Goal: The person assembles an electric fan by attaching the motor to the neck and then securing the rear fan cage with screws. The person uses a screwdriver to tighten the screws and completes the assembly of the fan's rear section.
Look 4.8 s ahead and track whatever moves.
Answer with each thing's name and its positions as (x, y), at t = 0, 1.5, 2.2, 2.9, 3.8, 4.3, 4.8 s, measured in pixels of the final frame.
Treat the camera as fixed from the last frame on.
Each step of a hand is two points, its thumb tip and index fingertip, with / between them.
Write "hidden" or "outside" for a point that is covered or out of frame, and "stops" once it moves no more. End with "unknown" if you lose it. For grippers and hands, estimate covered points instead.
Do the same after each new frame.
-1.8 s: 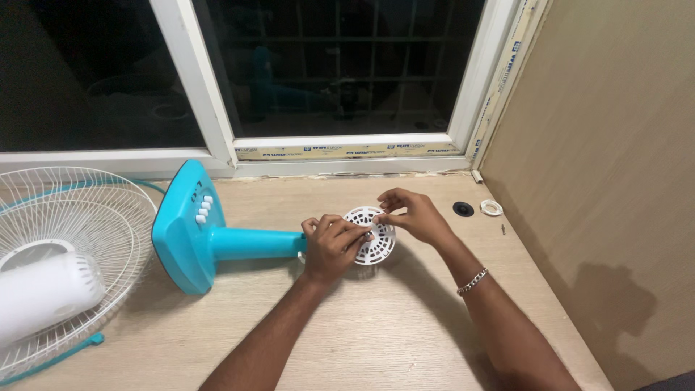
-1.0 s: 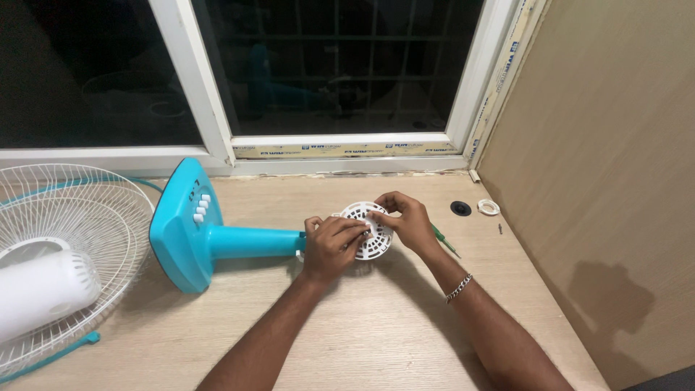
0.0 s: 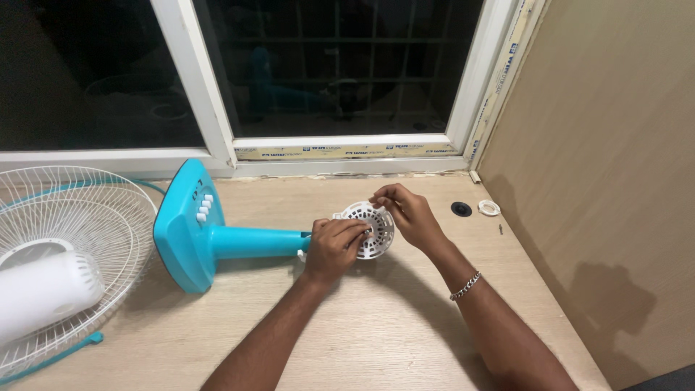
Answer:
right hand: (383, 201)/(377, 198) (375, 214)/(371, 206) (371, 225)/(369, 218) (371, 225)/(369, 217) (370, 226)/(365, 212) (370, 221)/(367, 202) (373, 218)/(370, 210)

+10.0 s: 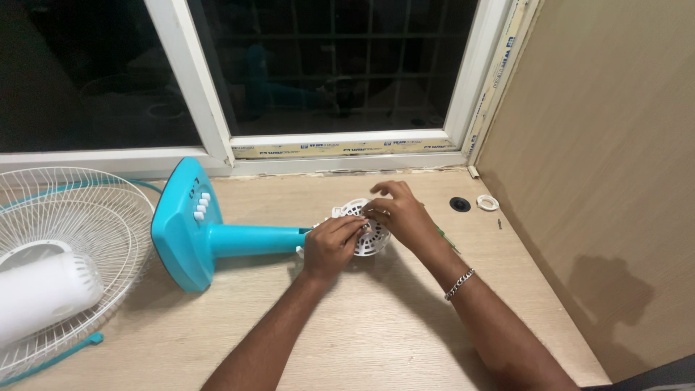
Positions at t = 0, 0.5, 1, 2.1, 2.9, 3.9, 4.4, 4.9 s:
right hand: (370, 217)/(367, 209) (370, 217)/(365, 208) (374, 218)/(364, 208) (371, 221)/(365, 206) (366, 219)/(361, 208) (400, 185)/(404, 194) (378, 219)/(395, 220) (379, 221)/(391, 224)

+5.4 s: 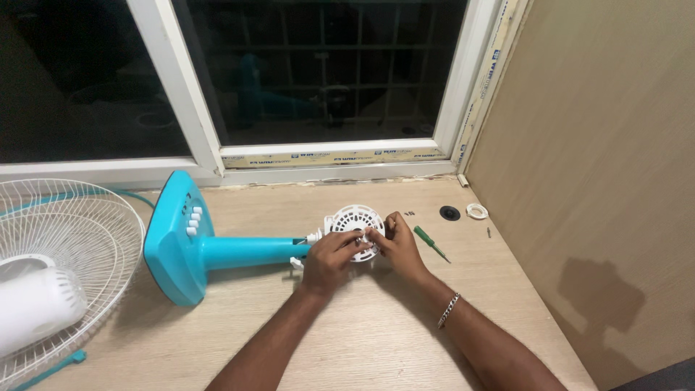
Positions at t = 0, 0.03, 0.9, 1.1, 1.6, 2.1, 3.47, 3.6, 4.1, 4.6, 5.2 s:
right hand: (370, 228)/(387, 231) (370, 229)/(387, 231) (371, 232)/(385, 235) (371, 232)/(385, 234) (370, 232)/(385, 236) (397, 216)/(396, 224) (363, 221)/(360, 213) (364, 222)/(362, 214) (361, 225)/(354, 218) stops

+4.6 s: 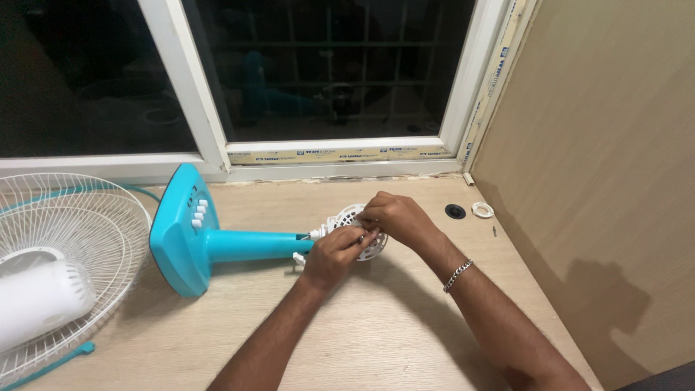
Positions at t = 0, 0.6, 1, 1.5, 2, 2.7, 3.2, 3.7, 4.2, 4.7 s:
green screwdriver: hidden hidden hidden hidden hidden hidden hidden hidden (428, 229) (414, 203)
left hand: (363, 242)/(375, 234) (366, 240)/(372, 236) (362, 242)/(372, 236) (362, 241)/(374, 233) (366, 243)/(375, 233) (363, 244)/(374, 231) (363, 245)/(374, 230) (364, 244)/(363, 238) (364, 236)/(360, 228) (363, 237)/(359, 230)
right hand: (370, 223)/(362, 216) (370, 225)/(361, 218) (364, 222)/(364, 214) (366, 225)/(363, 219) (370, 225)/(358, 218) (368, 224)/(362, 217) (368, 225)/(363, 217) (385, 194)/(393, 191) (419, 235)/(429, 223) (415, 195)/(411, 197)

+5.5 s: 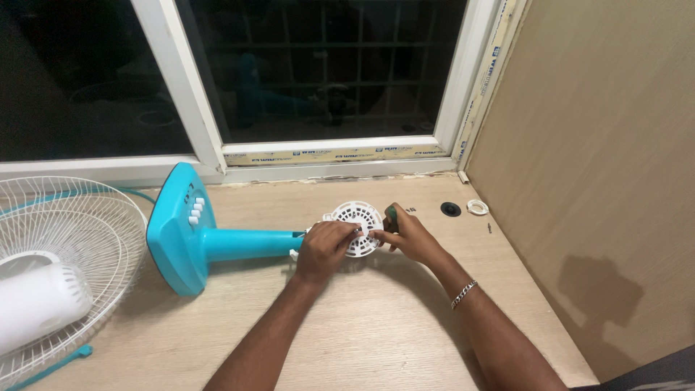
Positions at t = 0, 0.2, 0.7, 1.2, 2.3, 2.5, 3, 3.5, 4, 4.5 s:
green screwdriver: (391, 217) (390, 218) (392, 218) (395, 217) (421, 206) (424, 205) (420, 204) (394, 247) (376, 256) (376, 261)
small metal screw: (414, 210) (414, 210) (414, 210) (414, 210) (414, 210) (409, 209) (398, 208) (371, 246) hidden hidden
right hand: (371, 233)/(386, 226) (371, 234)/(386, 228) (372, 233)/(385, 227) (378, 225)/(389, 222) (423, 210)/(420, 208) (428, 209)/(426, 207) (405, 204)/(400, 202) (381, 249)/(374, 241) (369, 253)/(364, 243) (367, 257)/(363, 244)

